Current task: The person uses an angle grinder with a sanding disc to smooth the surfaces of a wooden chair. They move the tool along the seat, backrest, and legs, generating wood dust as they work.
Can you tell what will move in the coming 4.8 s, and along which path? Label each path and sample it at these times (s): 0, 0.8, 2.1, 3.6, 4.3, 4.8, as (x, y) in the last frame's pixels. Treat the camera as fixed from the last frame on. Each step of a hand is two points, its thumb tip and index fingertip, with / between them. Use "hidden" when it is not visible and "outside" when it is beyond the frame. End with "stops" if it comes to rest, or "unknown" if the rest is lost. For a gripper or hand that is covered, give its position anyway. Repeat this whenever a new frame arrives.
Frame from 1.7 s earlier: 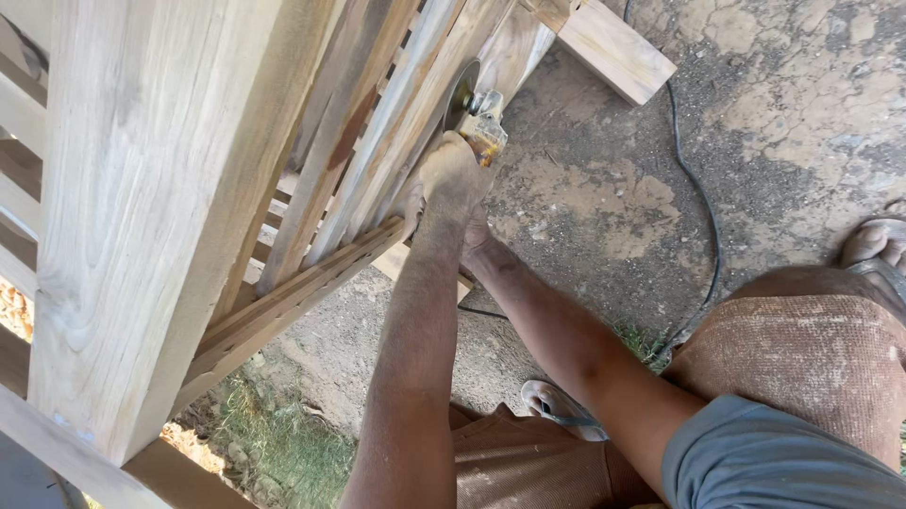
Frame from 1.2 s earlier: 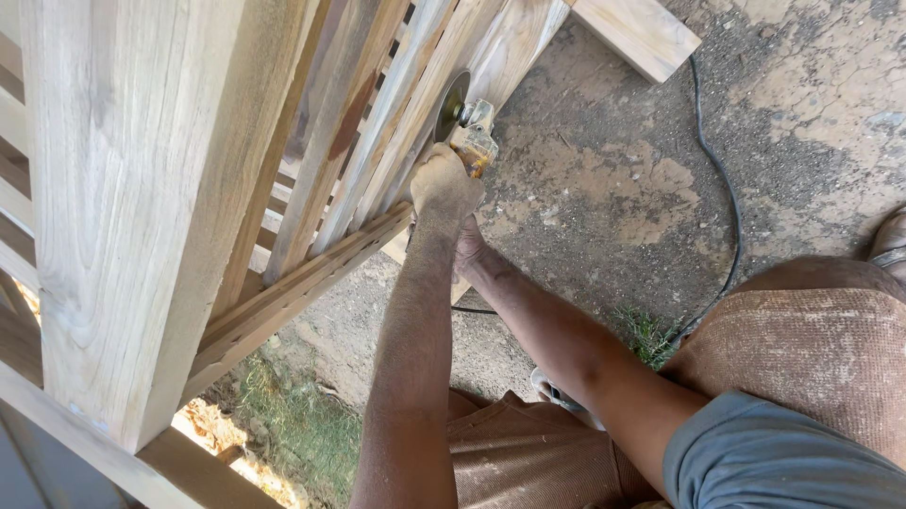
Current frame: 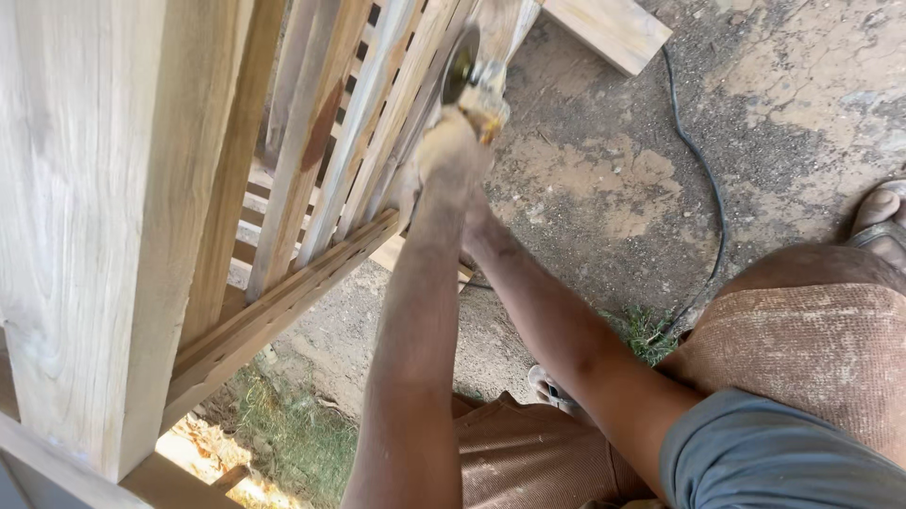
angle grinder with sanding disc: (478, 113) (424, 203) (369, 197) (390, 228) (343, 353) (333, 332)
left hand: (478, 146)/(442, 120) (432, 242)/(395, 219) (409, 229)/(345, 195) (425, 257)/(379, 233) (399, 323)/(354, 316) (390, 313)/(345, 311)
right hand: (431, 161)/(410, 156) (376, 246)/(363, 246) (354, 270)/(341, 216) (381, 244)/(360, 252) (364, 351)/(347, 322) (356, 347)/(338, 311)

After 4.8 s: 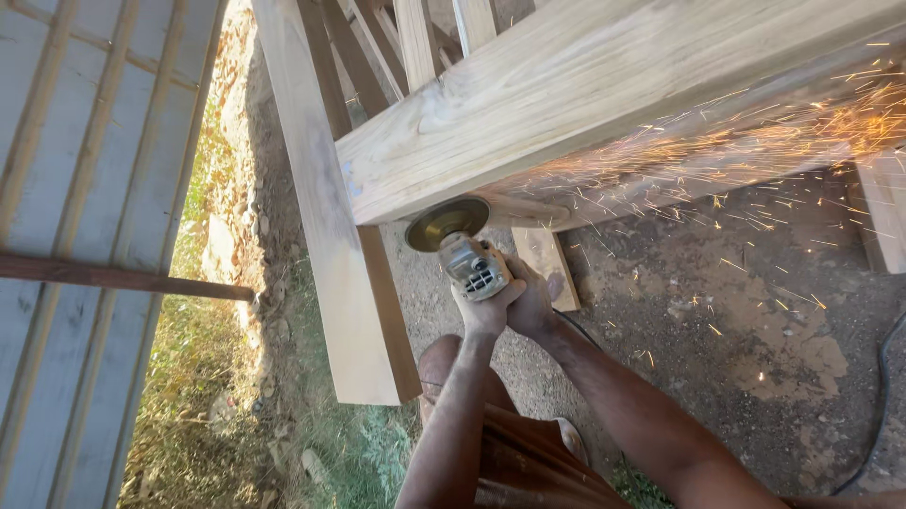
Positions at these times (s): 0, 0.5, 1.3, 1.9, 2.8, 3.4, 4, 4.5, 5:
angle grinder with sanding disc: (471, 264) (467, 266) (511, 264) (505, 280) (529, 285) (518, 274) (535, 267) (477, 279) (520, 288)
left hand: (521, 287)/(489, 257) (518, 286)/(491, 263) (543, 287)/(520, 261) (514, 305)/(490, 278) (523, 315)/(509, 293) (518, 303)/(494, 278) (525, 293)/(515, 266) (475, 314)/(455, 275) (522, 330)/(503, 300)
right hand: (479, 289)/(489, 253) (474, 285)/(484, 256) (502, 263)/(489, 251) (473, 287)/(469, 269) (487, 289)/(477, 289) (476, 277)/(463, 281) (488, 272)/(474, 272) (425, 310)/(424, 302) (477, 316)/(481, 307)

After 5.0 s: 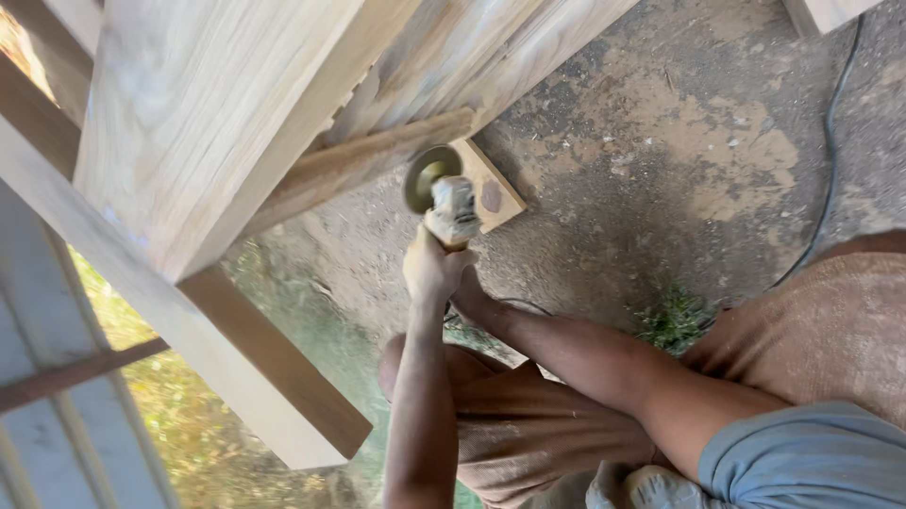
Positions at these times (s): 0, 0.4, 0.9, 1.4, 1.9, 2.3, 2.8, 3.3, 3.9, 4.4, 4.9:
angle grinder with sanding disc: (450, 212) (555, 189) (695, 283) outside hidden outside outside outside outside outside outside
black power cord: (831, 156) (831, 156) (831, 156) outside outside (467, 508) outside stops
left hand: (472, 254)/(440, 232) (565, 239)/(529, 210) (716, 396)/(655, 296) outside unknown
right hand: (419, 262)/(420, 250) (481, 228)/(488, 210) (615, 384)/(642, 343) outside outside outside/(450, 479) outside/(5, 281) outside outside outside outside

